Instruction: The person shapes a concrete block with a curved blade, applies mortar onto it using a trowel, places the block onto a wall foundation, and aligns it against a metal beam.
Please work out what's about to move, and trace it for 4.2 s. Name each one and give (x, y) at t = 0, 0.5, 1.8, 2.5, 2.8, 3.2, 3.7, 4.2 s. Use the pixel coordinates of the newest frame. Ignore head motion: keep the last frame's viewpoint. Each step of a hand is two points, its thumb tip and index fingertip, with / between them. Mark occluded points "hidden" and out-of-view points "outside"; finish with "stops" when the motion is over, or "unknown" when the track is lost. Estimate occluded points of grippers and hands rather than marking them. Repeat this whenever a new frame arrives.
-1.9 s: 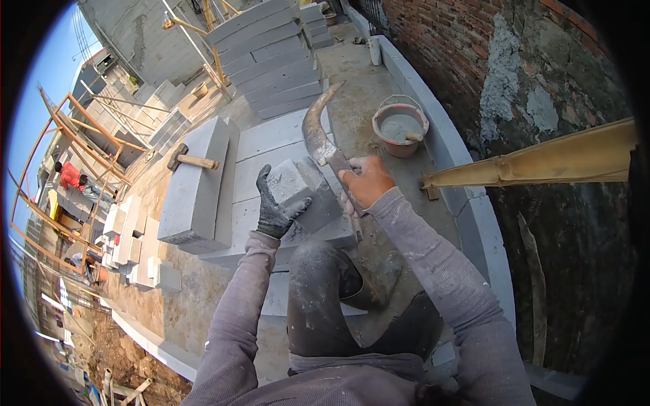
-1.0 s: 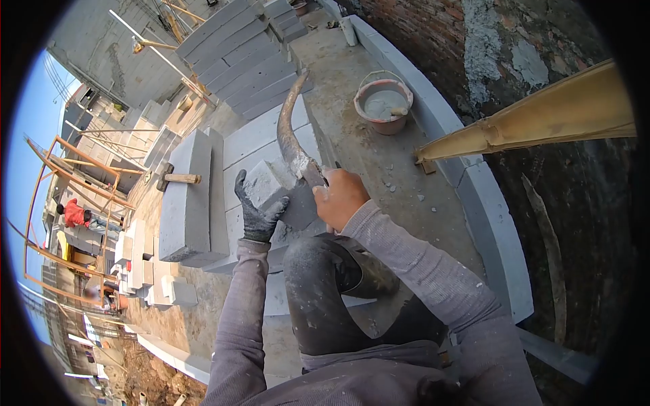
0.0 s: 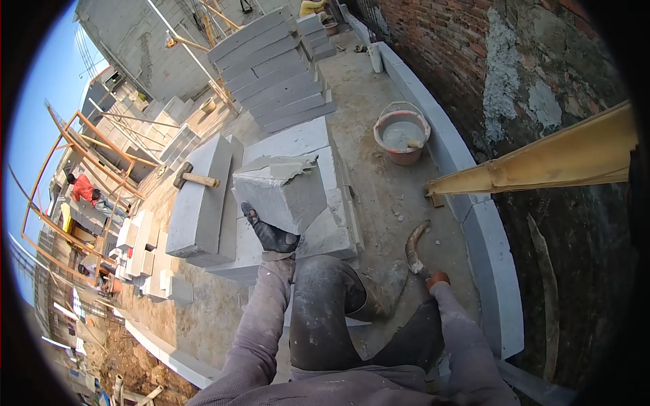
small cut concrete block: (281, 193) (389, 265) (576, 284) (591, 333) (545, 361) (529, 364) (498, 381) hidden
left hand: (253, 202)/(271, 181) (393, 270)/(426, 265) (559, 275)/(571, 270) (561, 335)/(553, 341) (528, 260)/(524, 261) (523, 235)/(519, 234) (516, 239)/(513, 242) (508, 242)/(502, 240)
right hand: (427, 278)/(433, 274) (449, 317)/(462, 305) unknown

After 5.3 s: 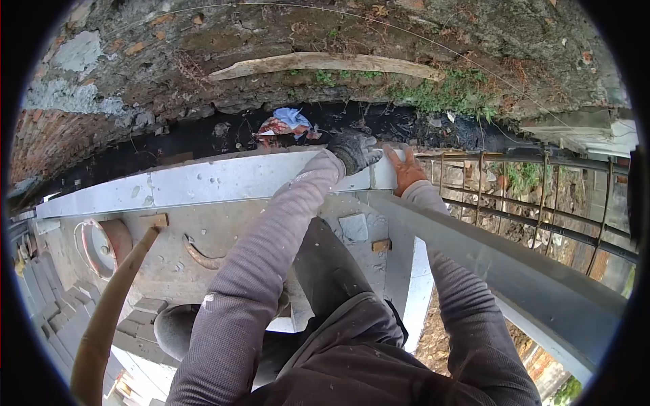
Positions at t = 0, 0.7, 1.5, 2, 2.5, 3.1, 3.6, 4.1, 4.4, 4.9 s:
left hand: (374, 156)/(372, 142) (382, 164)/(370, 146) (381, 164)/(371, 146) (377, 164)/(363, 150) (382, 161)/(369, 142) (378, 156)/(369, 140) (382, 160)/(375, 142) (384, 161)/(373, 144) (377, 152)/(373, 134) (379, 149)/(365, 145)
right hand: (397, 193)/(385, 143) (399, 165)/(409, 178) (400, 165)/(413, 175) (317, 265)/(314, 257) (261, 261)/(258, 252) (376, 250)/(376, 247) (390, 188)/(401, 179) (393, 177)/(386, 170) (403, 177)/(390, 167) (397, 177)/(395, 173)

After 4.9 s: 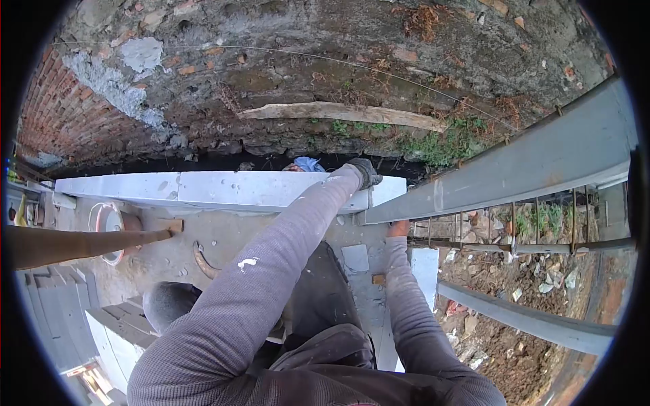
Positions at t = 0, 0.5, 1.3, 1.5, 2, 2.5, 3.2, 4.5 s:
left hand: (379, 179)/(368, 177) (384, 179)/(367, 176) (389, 190)/(376, 176) (384, 192)/(371, 178) (386, 187)/(374, 172) (393, 193)/(384, 179) (394, 187)/(388, 174) (245, 250)/(232, 239)
right hand: (397, 209)/(395, 206) (391, 216)/(394, 210) (401, 201)/(393, 201) (401, 203)/(392, 203) (367, 256)/(375, 253) (360, 267)/(367, 261) (367, 273)/(373, 270) (374, 265)/(372, 259)

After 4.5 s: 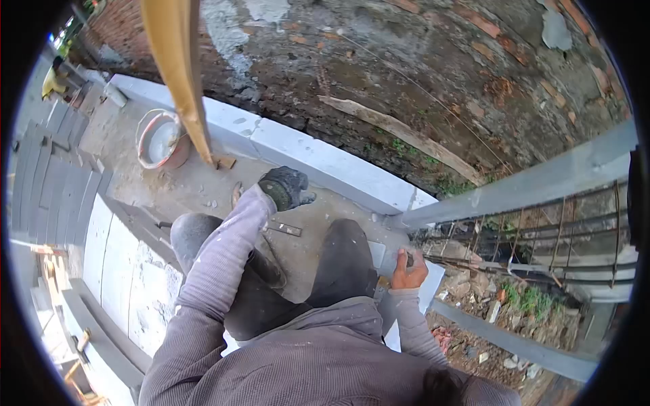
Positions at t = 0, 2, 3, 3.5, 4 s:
left hand: (315, 195)/(304, 183) (277, 213)/(280, 219) (343, 208)/(345, 210) (397, 226)/(397, 220) (402, 224)/(403, 218)
right hand: (406, 247)/(405, 242) (319, 212)/(311, 208) (424, 232)/(429, 226) (418, 235)/(422, 225) (410, 243)/(415, 235)

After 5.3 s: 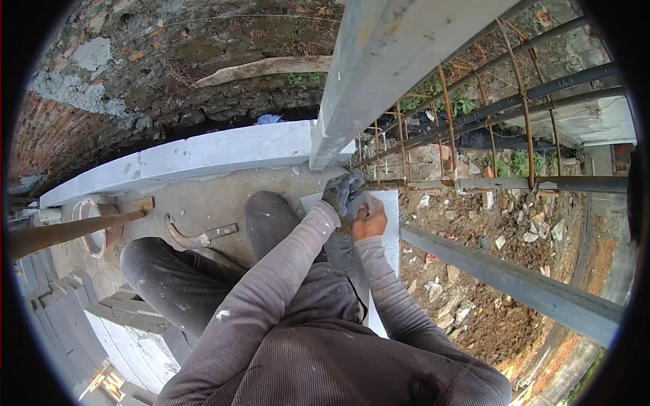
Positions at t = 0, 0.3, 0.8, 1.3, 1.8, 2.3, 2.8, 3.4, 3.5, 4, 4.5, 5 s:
thin guide string: (363, 206) (372, 193) (366, 189) (372, 186) (344, 214) (295, 104) (340, 169) (343, 179) (345, 171) hidden hidden hidden
left hand: (352, 170)/(359, 171) (349, 168)/(357, 164) (361, 166)/(369, 168) (364, 172)/(374, 165) (332, 186)/(339, 180) (298, 117)/(298, 106) (282, 230)/(291, 216) (326, 241)/(328, 221) (308, 238)/(308, 219) (300, 145)/(307, 133) (324, 131)/(318, 128) (314, 125)/(322, 130)
right hand: (360, 202)/(364, 191) (384, 187)/(379, 178) (382, 184)/(375, 175) (380, 178)/(375, 178) (349, 218)/(348, 217) (315, 68)/(309, 76) (343, 155)/(347, 150) (352, 179)/(348, 183) (356, 175)/(352, 179) (375, 174)/(371, 183) (380, 182)/(378, 190) (383, 189)/(381, 195)

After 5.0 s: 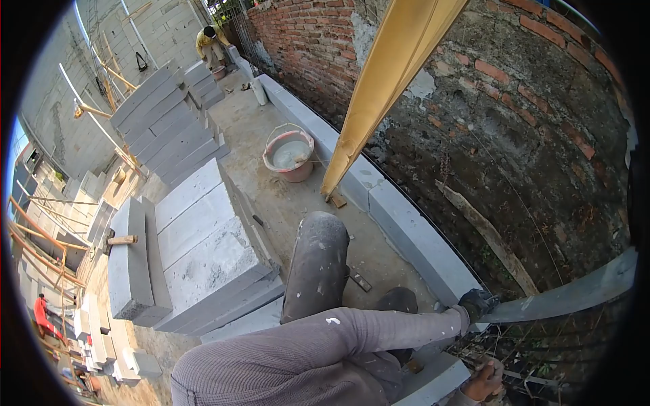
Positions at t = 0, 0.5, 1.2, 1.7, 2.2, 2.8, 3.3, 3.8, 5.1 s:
thin guide string: hidden (493, 353) (469, 329) (488, 271) (526, 274) (514, 317) (509, 311) (508, 313) (496, 344)
left hand: (497, 297)/(494, 304) (468, 340)/(470, 338) (446, 343)/(453, 341) (467, 215)/(471, 217) (574, 241)/(574, 239) (473, 298)/(476, 296) (498, 295)/(504, 294) (501, 299)/(507, 299) (499, 288)/(503, 293)
right hand: (495, 357)/(487, 361) (490, 372)/(488, 371) (407, 365)/(417, 352) (518, 329)/(524, 319) (523, 286)/(518, 281) (515, 318)/(517, 314) (513, 326)/(517, 320) (506, 330)/(516, 320) (508, 364)/(510, 357)

